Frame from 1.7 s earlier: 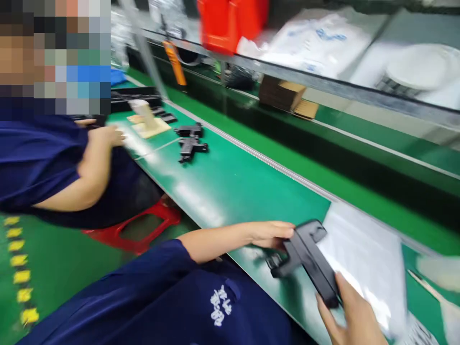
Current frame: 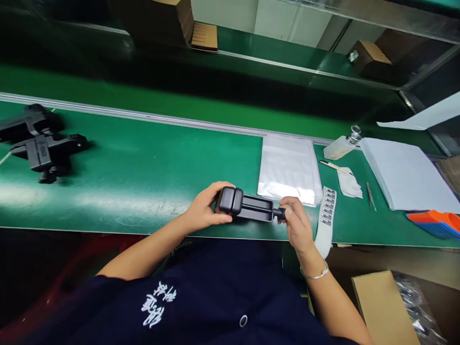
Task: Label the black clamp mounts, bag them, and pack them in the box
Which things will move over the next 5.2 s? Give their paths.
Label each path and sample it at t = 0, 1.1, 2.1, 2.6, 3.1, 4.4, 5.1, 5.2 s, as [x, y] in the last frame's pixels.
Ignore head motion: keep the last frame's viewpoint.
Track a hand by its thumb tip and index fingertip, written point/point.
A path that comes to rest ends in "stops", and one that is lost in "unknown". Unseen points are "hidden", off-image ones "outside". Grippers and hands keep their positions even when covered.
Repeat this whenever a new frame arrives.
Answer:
black clamp mount: [247, 205] [257, 196] [259, 196] [257, 196] [243, 179] [260, 209] [259, 204] [259, 204]
left hand: [234, 220]/[235, 189] [240, 182]/[244, 181] [245, 186]/[248, 179] [240, 183]/[245, 178] [221, 163]/[229, 170] [259, 200]/[264, 176] [237, 187]/[248, 197] [237, 187]/[248, 198]
right hand: [285, 207]/[279, 204] [285, 197]/[283, 196] [288, 195]/[282, 197] [283, 199]/[280, 196] [249, 229]/[244, 214] unknown

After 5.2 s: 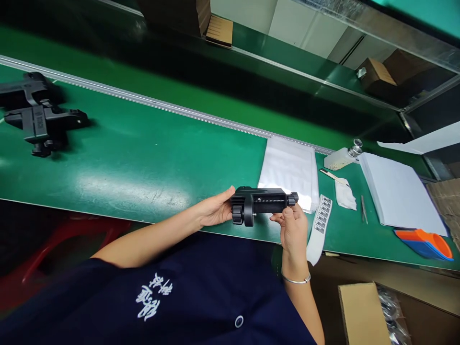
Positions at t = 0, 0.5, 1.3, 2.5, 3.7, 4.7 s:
black clamp mount: [259, 204] [239, 202] [227, 183] [236, 186] [235, 201] [233, 201]
white strip of barcode labels: [321, 227] [321, 227] [321, 227] [316, 238] [326, 214] [326, 214]
small barcode label: hidden hidden hidden [367, 242] [242, 203] [241, 203]
left hand: [238, 185]/[247, 197] [241, 177]/[250, 182] [234, 169]/[231, 159] [318, 237]/[322, 235] [230, 195]/[237, 181] [230, 196]/[238, 182]
right hand: [284, 206]/[281, 203] [251, 220]/[261, 200] [327, 246]/[329, 238] [342, 249]/[357, 245] [248, 198]/[248, 205] [247, 199]/[247, 205]

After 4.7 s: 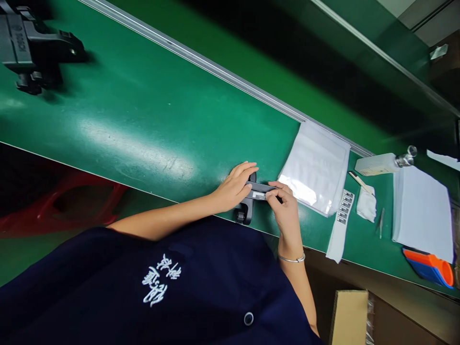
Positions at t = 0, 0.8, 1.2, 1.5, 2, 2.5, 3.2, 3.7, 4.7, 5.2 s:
black clamp mount: [254, 194] [259, 196] [262, 196] [258, 197] [353, 232] [373, 248] [359, 240] [343, 233] [296, 228] [290, 226]
small barcode label: [259, 196] [261, 197] [262, 197] [259, 197] [345, 232] [358, 243] [343, 237] [327, 231] hidden hidden
clear plastic bag: hidden hidden hidden hidden [320, 170] [317, 172] [255, 142] [261, 143] [259, 148] [256, 150]
left hand: [249, 185]/[260, 170] [252, 200]/[256, 197] [252, 207]/[258, 200] [250, 184]/[256, 178] [292, 199]/[294, 198] [306, 174]/[302, 176] [250, 178]/[251, 174] [250, 183]/[260, 169] [245, 179]/[244, 179] [240, 180]/[240, 180]
right hand: [268, 193]/[266, 199] [279, 202]/[279, 191] [277, 202]/[278, 190] [266, 204]/[271, 183] [346, 253]/[370, 251] [355, 259]/[388, 264] [341, 251]/[382, 257] [328, 246]/[372, 253] [313, 226]/[326, 210] [309, 228]/[320, 209]

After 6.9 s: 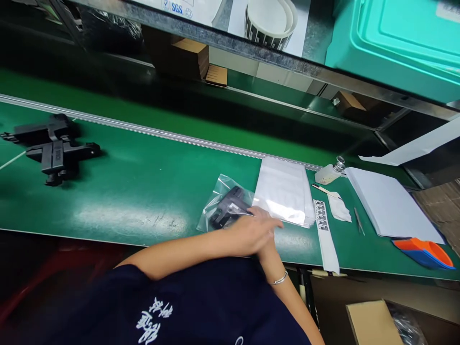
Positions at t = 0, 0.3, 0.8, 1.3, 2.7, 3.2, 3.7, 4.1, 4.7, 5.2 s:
black clamp mount: [231, 209] [230, 239] [271, 246] outside hidden hidden hidden hidden hidden hidden
black clamp mount: [59, 156] [59, 156] [59, 156] [59, 156] [59, 156] [68, 147] [202, 184] [246, 214] stops
clear plastic bag: [229, 205] [244, 240] [272, 249] outside hidden hidden hidden hidden hidden hidden
left hand: [269, 238]/[282, 231] [241, 230]/[256, 217] [262, 242]/[267, 193] [310, 272]/[340, 269] [186, 174]/[188, 167] [73, 146]/[63, 146] [195, 189]/[209, 186] [233, 204]/[242, 204] [239, 224]/[236, 203] [234, 203]/[235, 199]
right hand: [243, 218]/[242, 212] [234, 240]/[229, 231] [273, 250]/[278, 229] outside unknown

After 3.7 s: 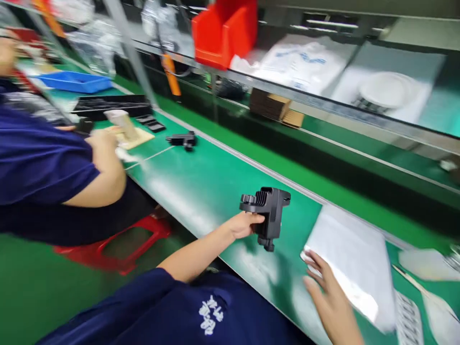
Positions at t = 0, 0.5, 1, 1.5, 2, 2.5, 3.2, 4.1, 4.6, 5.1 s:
black clamp mount: [269, 213] [308, 266] [304, 268] [304, 263] [313, 277] [309, 274] [314, 274] [308, 270] [307, 263] [315, 264]
left hand: [267, 216]/[272, 216] [298, 248]/[300, 249] [296, 272]/[292, 244] [293, 245]/[290, 239] [288, 270]/[307, 260] [283, 268]/[297, 252] [297, 275]/[300, 249] [295, 264]/[289, 239] [299, 241]/[294, 237] [306, 245]/[301, 237]
right hand: [292, 271]/[300, 245] [311, 288]/[317, 272] [338, 287]/[319, 285] [325, 294]/[332, 271] [319, 299]/[340, 282] [315, 301]/[339, 283] [342, 317]/[348, 285] [345, 300]/[330, 295] [336, 294]/[332, 280] [344, 284]/[333, 281]

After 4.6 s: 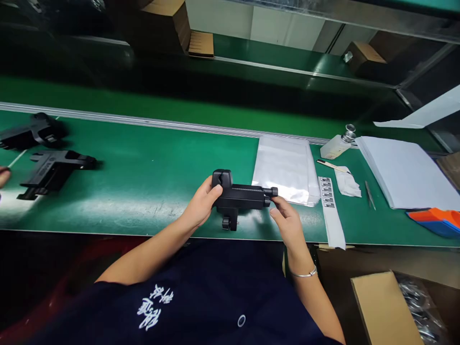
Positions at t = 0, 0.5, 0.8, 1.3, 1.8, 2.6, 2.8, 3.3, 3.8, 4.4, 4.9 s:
black clamp mount: [239, 197] [250, 194] [249, 194] [245, 192] [245, 194] [230, 180] [230, 178] [253, 197] [250, 206] [250, 204] [248, 201]
left hand: [224, 183]/[228, 180] [229, 183]/[235, 177] [228, 185]/[234, 176] [224, 180]/[232, 177] [224, 180]/[232, 178] [207, 164]/[215, 172] [206, 162]/[216, 170] [236, 198]/[244, 168] [240, 185]/[246, 177] [221, 213]/[234, 176] [223, 182]/[237, 196]
right hand: [271, 205]/[270, 196] [277, 193]/[273, 195] [276, 195]/[272, 198] [274, 195]/[270, 194] [271, 196]/[268, 199] [251, 219]/[244, 206] [232, 230]/[226, 216] [274, 193]/[263, 189] [264, 210]/[257, 200] [278, 213]/[275, 193] [268, 206]/[271, 202]

